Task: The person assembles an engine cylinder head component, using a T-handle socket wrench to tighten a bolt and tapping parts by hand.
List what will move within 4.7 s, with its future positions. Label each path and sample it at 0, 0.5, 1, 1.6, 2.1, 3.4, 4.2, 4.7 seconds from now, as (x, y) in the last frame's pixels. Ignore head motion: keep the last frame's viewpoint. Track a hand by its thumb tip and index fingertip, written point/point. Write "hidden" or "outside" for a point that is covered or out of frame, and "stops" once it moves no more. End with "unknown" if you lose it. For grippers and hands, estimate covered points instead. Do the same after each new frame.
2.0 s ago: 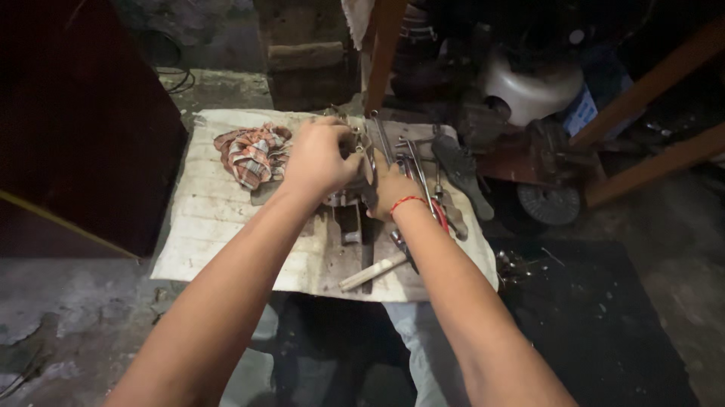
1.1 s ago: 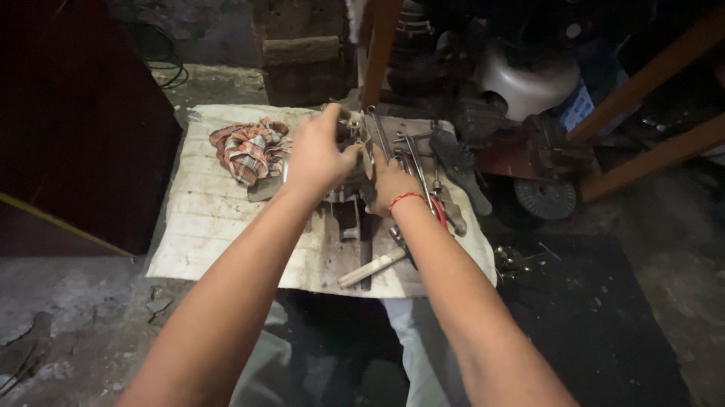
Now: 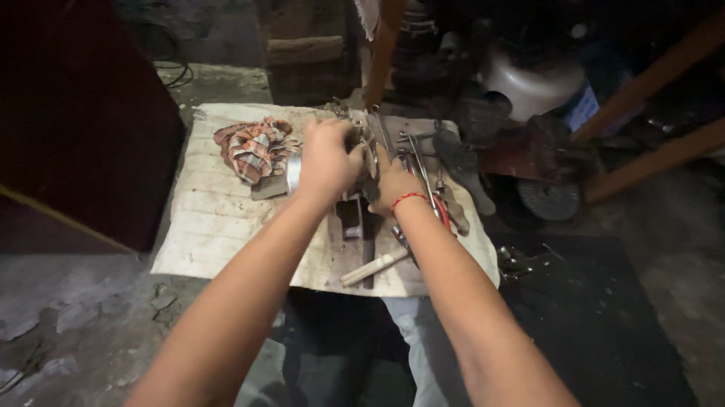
flat bent metal bracket: (455, 211) (455, 211) (455, 211) (455, 211) (455, 211) hidden (355, 61) (349, 53)
left hand: (358, 149)/(354, 143) (361, 149)/(350, 128) (361, 150)/(345, 119) (359, 149)/(366, 138) (359, 148)/(357, 141) (357, 107)/(349, 113) (344, 114)/(333, 80) (351, 106)/(335, 96)
right hand: (372, 212)/(382, 143) (371, 211)/(382, 141) (373, 214)/(383, 144) (374, 214)/(382, 142) (373, 214)/(383, 143) (447, 205)/(461, 186) (350, 75)/(344, 69) (343, 91)/(345, 98)

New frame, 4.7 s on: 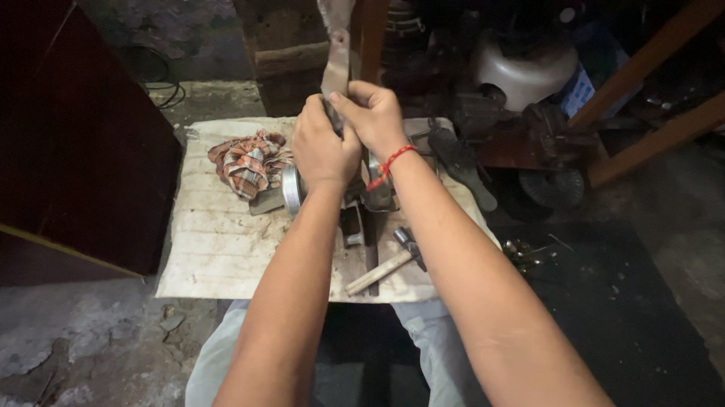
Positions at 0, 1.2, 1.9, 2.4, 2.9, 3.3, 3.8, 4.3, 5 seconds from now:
flat bent metal bracket: (336, 59) (321, 78) (308, 99) (308, 107) (305, 113) (301, 123) (318, 139) (321, 148) (329, 161)
left hand: (344, 112)/(326, 104) (324, 106)/(327, 108) (312, 127)/(292, 120) (318, 140)/(311, 117) (317, 168)/(314, 128) (314, 163)/(269, 92) (292, 123)/(313, 115) (306, 140)/(328, 133) (314, 169)/(337, 139)
right hand: (334, 97)/(337, 104) (360, 206)/(368, 144) (361, 206)/(372, 152) (365, 201)/(373, 154) (367, 198)/(373, 154) (366, 203)/(373, 154) (361, 205)/(372, 152) (363, 198)/(371, 151) (361, 204)/(372, 150)

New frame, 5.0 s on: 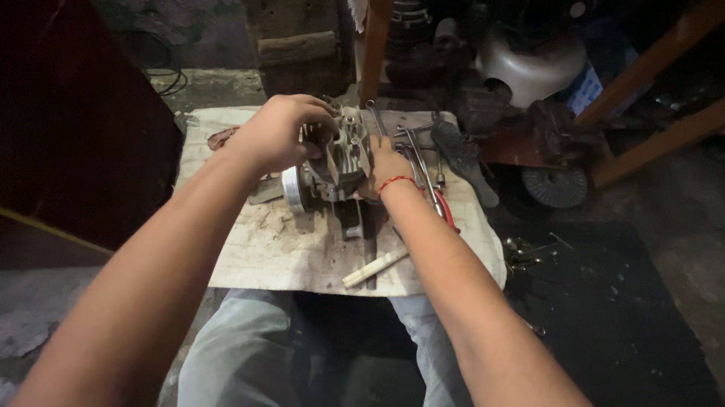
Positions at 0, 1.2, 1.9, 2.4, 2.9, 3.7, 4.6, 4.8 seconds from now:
left hand: (313, 158)/(336, 129) (307, 147)/(330, 94) (305, 144)/(333, 97) (319, 141)/(329, 95) (315, 152)/(332, 99) (302, 148)/(296, 70) (312, 149)/(310, 108) (323, 140)/(316, 108)
right hand: (360, 196)/(372, 142) (358, 196)/(372, 146) (442, 231)/(439, 216) (451, 241)/(443, 222) (440, 241)/(434, 232) (312, 114)/(317, 102) (317, 106)/(324, 101) (316, 95)/(321, 89)

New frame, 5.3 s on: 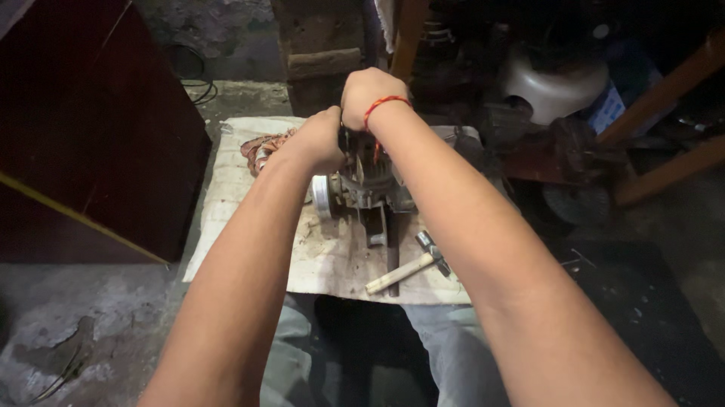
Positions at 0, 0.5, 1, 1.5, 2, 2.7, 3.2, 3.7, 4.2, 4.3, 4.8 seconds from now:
left hand: (345, 158)/(339, 125) (346, 158)/(338, 127) (342, 160)/(336, 132) (344, 162)/(337, 122) (343, 163)/(339, 122) (341, 123)/(337, 116) (334, 127)/(346, 128) stops
right hand: (355, 113)/(354, 109) (350, 118)/(356, 114) (351, 120)/(361, 113) (410, 122)/(410, 123) (401, 150)/(400, 152) (403, 151)/(400, 153) (403, 151)/(399, 153) (403, 153)/(400, 155) (396, 155)/(400, 157) (395, 162)/(395, 155) (406, 193)/(392, 160)

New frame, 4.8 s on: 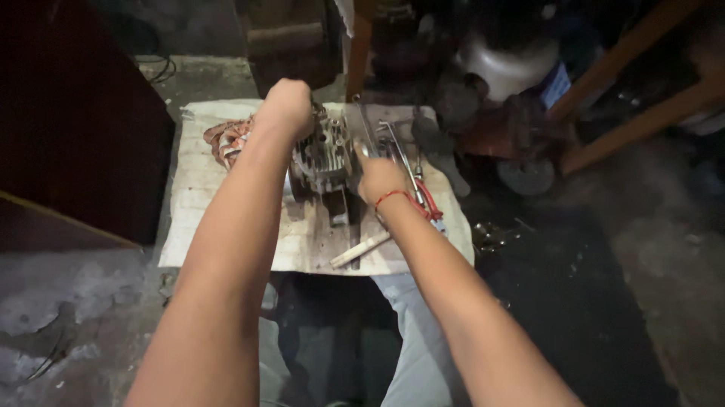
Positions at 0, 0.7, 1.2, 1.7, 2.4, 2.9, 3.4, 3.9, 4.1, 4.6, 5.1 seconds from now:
left hand: (298, 117)/(301, 110) (302, 114)/(306, 108) (313, 122)/(300, 111) (302, 124)/(301, 115) (306, 113)/(296, 106) (312, 113)/(309, 107) (314, 118)/(301, 108) (312, 115)/(304, 107) (316, 121)/(300, 109) (306, 114)/(293, 107) (308, 120)/(300, 112)
right hand: (370, 177)/(355, 146) (329, 165)/(319, 177) (328, 178)/(312, 188) (355, 201)/(358, 139) stops

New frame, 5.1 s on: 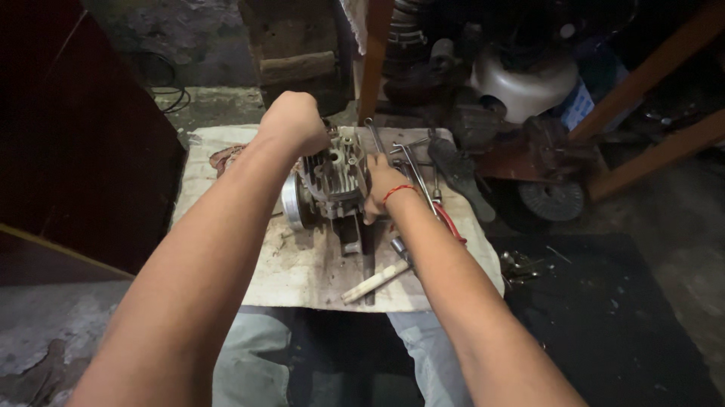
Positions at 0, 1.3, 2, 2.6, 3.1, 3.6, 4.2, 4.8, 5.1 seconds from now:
left hand: (315, 136)/(307, 128) (311, 128)/(318, 130) (309, 128)/(319, 130) (313, 127)/(320, 130) (313, 130)/(321, 129) (309, 133)/(318, 131) (308, 130)/(319, 131) stops
right hand: (368, 223)/(365, 162) (430, 226)/(422, 218) (426, 239)/(428, 240) (314, 157)/(316, 147) (317, 153)/(321, 150) (308, 154)/(312, 151) (311, 149)/(313, 149) (375, 212)/(371, 158) (381, 210)/(373, 153)

